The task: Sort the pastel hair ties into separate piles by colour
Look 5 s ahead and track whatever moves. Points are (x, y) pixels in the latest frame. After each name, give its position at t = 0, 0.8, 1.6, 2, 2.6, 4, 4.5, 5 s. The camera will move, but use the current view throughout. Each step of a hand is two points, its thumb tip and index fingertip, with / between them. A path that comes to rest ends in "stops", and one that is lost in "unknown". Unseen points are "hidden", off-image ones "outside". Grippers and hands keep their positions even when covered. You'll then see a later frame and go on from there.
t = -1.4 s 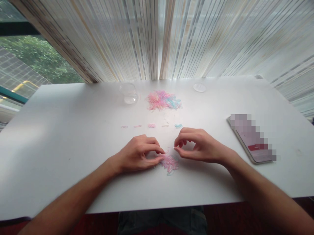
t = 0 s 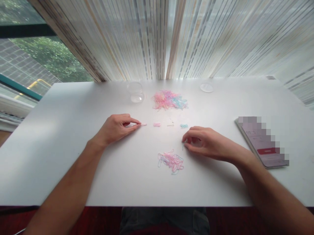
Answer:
lilac hair tie: (144, 125) (157, 124) (157, 125) (157, 126) (158, 127) (150, 127) (129, 127) (130, 128)
left hand: (138, 125)/(140, 125) (153, 125)/(154, 125) (152, 127)/(152, 124) (152, 126)/(153, 127) (153, 127)/(155, 128) (144, 128)/(144, 129) (125, 127)/(124, 128) (128, 131)/(127, 130)

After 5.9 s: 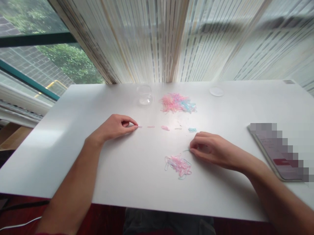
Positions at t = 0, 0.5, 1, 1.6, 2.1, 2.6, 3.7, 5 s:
light blue hair tie: (186, 151) (182, 149) (183, 147) (181, 146) (181, 144) (194, 130) stops
left hand: (137, 128)/(135, 128) (173, 154)/(175, 146) (176, 149)/(176, 143) (176, 148)/(178, 147) (174, 146)/(175, 145) (169, 146)/(171, 146) (165, 158)/(169, 159) (173, 156)/(175, 157)
right hand: (193, 150)/(193, 154) (190, 147)/(188, 150) (189, 147)/(188, 149) (186, 148)/(184, 149) (190, 144)/(186, 146) (200, 131)/(198, 133) (183, 162)/(180, 163) (181, 160)/(180, 160)

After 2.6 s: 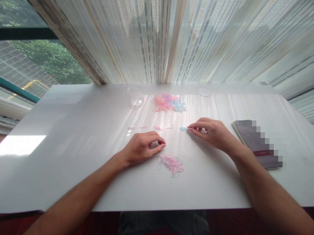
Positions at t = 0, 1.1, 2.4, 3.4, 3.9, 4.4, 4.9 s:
purple hair tie: hidden hidden (169, 154) (136, 128) (132, 129) stops
left hand: (161, 145)/(164, 146) (158, 158)/(162, 159) (165, 155)/(167, 156) (133, 129)/(132, 129) (128, 130)/(126, 129) (131, 129)/(129, 128) (133, 128)/(132, 126)
right hand: (190, 129)/(189, 131) (175, 160)/(173, 162) (174, 159)/(173, 159) (177, 150)/(172, 151) stops

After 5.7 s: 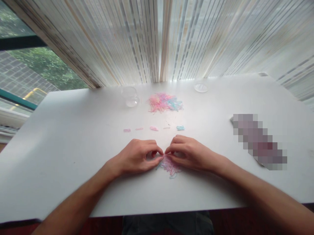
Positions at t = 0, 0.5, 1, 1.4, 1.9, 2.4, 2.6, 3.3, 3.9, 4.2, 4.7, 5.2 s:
pink hair tie: hidden hidden (166, 154) (165, 154) (166, 153) (162, 147) (140, 129) (140, 130) (141, 130) (142, 129) (139, 132) (139, 132)
left hand: (160, 158)/(162, 157) (158, 158)/(161, 158) (159, 157)/(161, 158) (158, 156)/(160, 158) (161, 154)/(162, 155) (153, 147)/(155, 148) (135, 131)/(137, 129) (136, 130)/(136, 129) (138, 130)/(138, 130) (139, 130)/(140, 129) (162, 156)/(164, 154) (162, 154)/(164, 154)
right hand: (170, 156)/(167, 157) (172, 153)/(170, 154) (172, 154)/(170, 155) (175, 154)/(174, 156) (173, 153)/(171, 155) (172, 150)/(169, 151) (174, 149)/(170, 151) (173, 149)/(169, 151) (174, 148)/(170, 150) (175, 149)/(170, 150) (173, 155)/(172, 156) (174, 152)/(173, 154)

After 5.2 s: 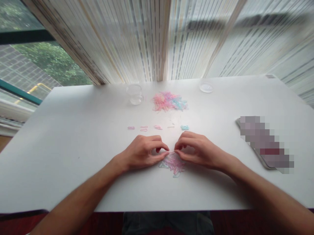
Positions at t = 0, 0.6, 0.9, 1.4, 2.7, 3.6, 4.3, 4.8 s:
pink hair tie: (172, 151) (170, 150) (170, 150) (152, 133) (147, 128) (147, 127) (148, 127) (144, 128)
left hand: (166, 153)/(168, 153) (165, 151)/(167, 151) (164, 150)/(166, 151) (147, 134)/(148, 135) (143, 130)/(144, 129) (144, 129)/(145, 128) (144, 129)/(146, 128) (166, 152)/(169, 144)

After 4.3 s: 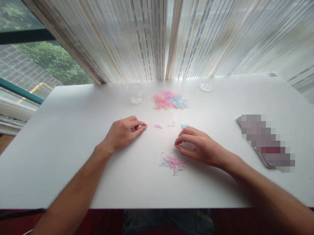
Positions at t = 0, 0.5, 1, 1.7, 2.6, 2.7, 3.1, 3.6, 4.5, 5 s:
pale pink hair tie: (173, 146) (170, 146) (169, 146) (167, 145) (181, 106) (171, 115) (157, 139) (161, 146) (143, 126) (143, 125)
left hand: (144, 127)/(145, 127) (166, 150)/(168, 143) (163, 147)/(166, 146) (163, 146)/(165, 146) (177, 112)/(177, 112) (169, 122)/(168, 122) (154, 144)/(153, 144) (157, 149)/(158, 148) (137, 127)/(139, 127) (138, 127)/(141, 127)
right hand: (179, 146)/(177, 148) (176, 146)/(173, 147) (176, 146)/(174, 148) (173, 149)/(174, 146) (188, 97)/(183, 104) (174, 117)/(173, 114) (162, 141)/(160, 139) (165, 148)/(165, 148) (164, 142)/(164, 145) (164, 142)/(164, 145)

